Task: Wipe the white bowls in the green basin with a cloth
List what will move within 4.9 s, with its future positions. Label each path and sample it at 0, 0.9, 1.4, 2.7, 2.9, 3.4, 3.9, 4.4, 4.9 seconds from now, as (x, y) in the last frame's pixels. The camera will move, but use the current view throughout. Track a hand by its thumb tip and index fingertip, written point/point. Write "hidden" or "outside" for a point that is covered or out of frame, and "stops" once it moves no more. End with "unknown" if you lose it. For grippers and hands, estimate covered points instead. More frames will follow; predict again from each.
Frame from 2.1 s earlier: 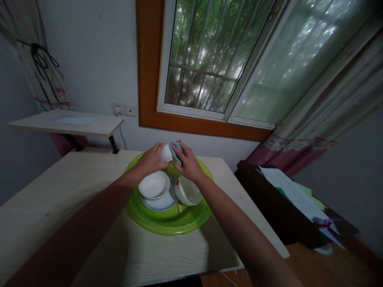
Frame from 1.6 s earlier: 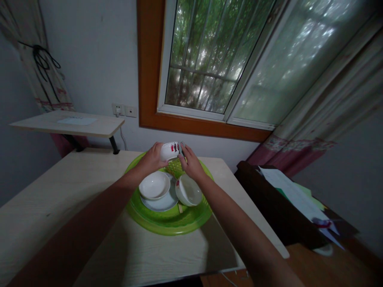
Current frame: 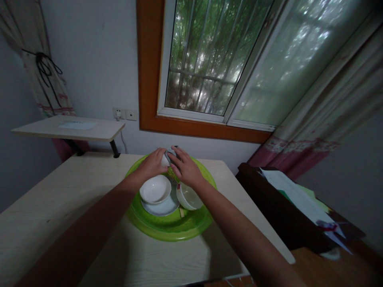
gray cloth: (171, 155) (176, 158) (170, 155) (178, 158) (177, 159) (172, 156) (173, 155) (177, 158) (169, 155)
right hand: (171, 165)/(166, 154) (175, 161)/(173, 148) (171, 165)/(166, 154) (177, 159)/(176, 147) (176, 161)/(175, 148) (173, 164)/(169, 150) (171, 165)/(169, 151) (174, 161)/(176, 148) (171, 165)/(166, 152)

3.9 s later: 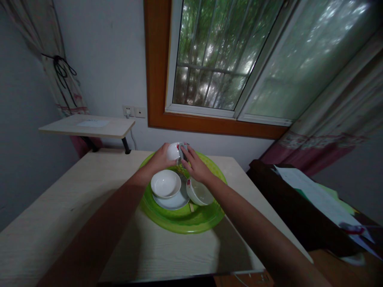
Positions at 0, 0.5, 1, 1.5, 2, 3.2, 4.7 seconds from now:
right hand: (181, 161)/(179, 148) (184, 157)/(186, 144) (180, 161)/(176, 149) (181, 161)/(186, 144) (180, 161)/(178, 147) (185, 156)/(185, 144) (183, 158)/(185, 145)

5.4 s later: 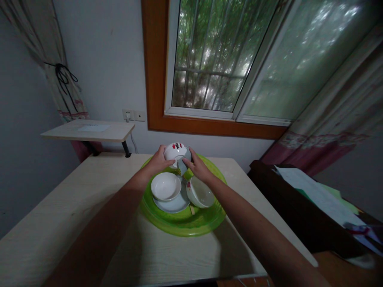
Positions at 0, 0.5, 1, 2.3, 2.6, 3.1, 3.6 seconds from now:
left hand: (174, 161)/(169, 151) (176, 166)/(172, 153) (176, 165)/(174, 153) (176, 167)/(174, 155) (175, 169)/(173, 158) (176, 164)/(172, 153) (176, 164)/(172, 153)

